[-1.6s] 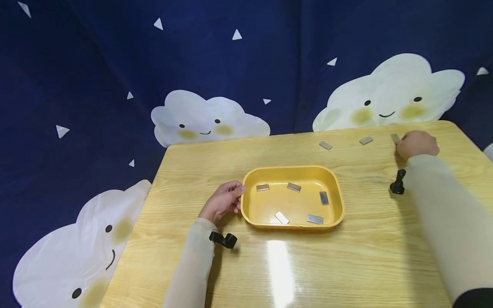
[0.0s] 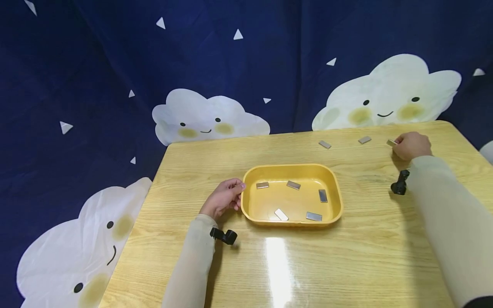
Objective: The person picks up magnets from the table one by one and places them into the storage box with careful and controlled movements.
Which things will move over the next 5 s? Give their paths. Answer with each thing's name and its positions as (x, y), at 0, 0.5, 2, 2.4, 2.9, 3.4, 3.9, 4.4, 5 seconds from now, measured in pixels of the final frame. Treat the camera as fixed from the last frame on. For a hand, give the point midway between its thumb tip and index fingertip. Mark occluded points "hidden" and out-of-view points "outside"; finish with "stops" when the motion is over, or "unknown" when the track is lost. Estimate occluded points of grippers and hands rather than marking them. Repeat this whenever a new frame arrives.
small rectangular silver magnet: (391, 143) (398, 141) (378, 130) (368, 126) (341, 128) (304, 129) (293, 141) (289, 177) (291, 190)
right hand: (399, 146) (405, 144) (382, 132) (372, 127) (347, 129) (312, 128) (300, 140) (294, 175) (294, 188)

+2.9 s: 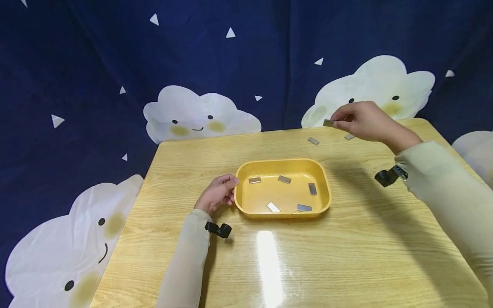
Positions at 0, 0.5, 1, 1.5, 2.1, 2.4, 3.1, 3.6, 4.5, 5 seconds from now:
small rectangular silver magnet: (329, 123) (295, 124) (285, 135) (281, 171) (283, 183) (284, 189) (288, 191) (291, 195) stops
right hand: (335, 124) (302, 123) (291, 135) (286, 169) (286, 182) (286, 187) (290, 185) (294, 183) (293, 167) (303, 157)

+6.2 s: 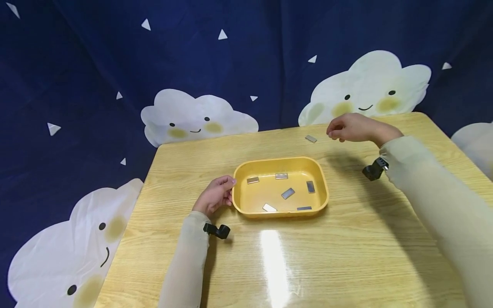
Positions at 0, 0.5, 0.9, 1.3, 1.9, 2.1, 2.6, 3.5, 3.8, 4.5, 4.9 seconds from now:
small rectangular silver magnet: (346, 132) (346, 132) (346, 132) (346, 132) (347, 134) (345, 134) (345, 135) (346, 135) (348, 137) (351, 140) (357, 135)
right hand: (330, 135) (342, 134) (349, 131) (354, 132) (349, 134) (347, 136) (347, 136) (346, 136) (349, 138) (353, 141) (360, 136)

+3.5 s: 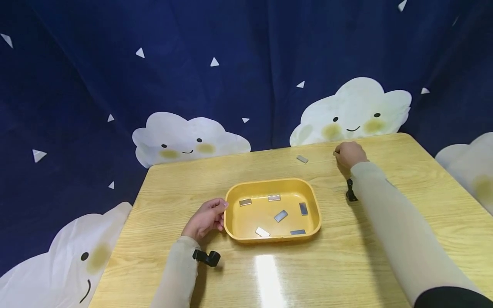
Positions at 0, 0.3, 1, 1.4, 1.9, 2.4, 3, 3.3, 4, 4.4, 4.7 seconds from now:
small rectangular silver magnet: (335, 154) (337, 156) (341, 158) (346, 153) (352, 151) (348, 141) (353, 134) (351, 133) (339, 132) (330, 134) (322, 137)
right hand: (336, 154) (338, 156) (342, 159) (349, 155) (355, 151) (351, 141) (357, 134) (354, 133) (342, 131) (333, 133) (326, 136)

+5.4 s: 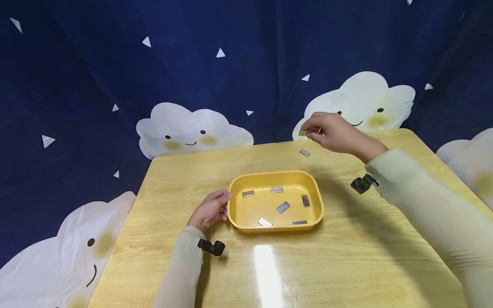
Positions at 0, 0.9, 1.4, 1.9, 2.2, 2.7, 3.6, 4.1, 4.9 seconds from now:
small rectangular silver magnet: (303, 133) (287, 140) (277, 142) (260, 146) (255, 150) (254, 163) (245, 172) (248, 180) (256, 198)
right hand: (307, 133) (290, 140) (280, 144) (263, 147) (258, 150) (257, 163) (249, 170) (253, 177) (259, 197)

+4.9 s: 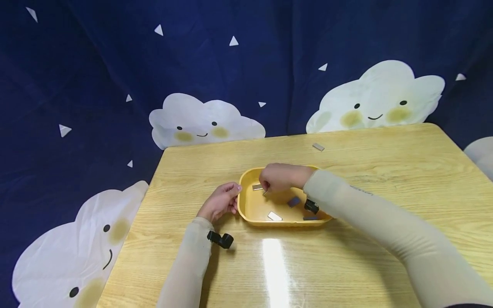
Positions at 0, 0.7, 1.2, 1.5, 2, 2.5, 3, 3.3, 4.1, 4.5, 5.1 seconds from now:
right hand: (270, 192) (270, 198) (272, 188) (273, 185) (274, 184) (276, 178) (283, 172) (291, 166) (308, 154) (323, 146) (324, 145)

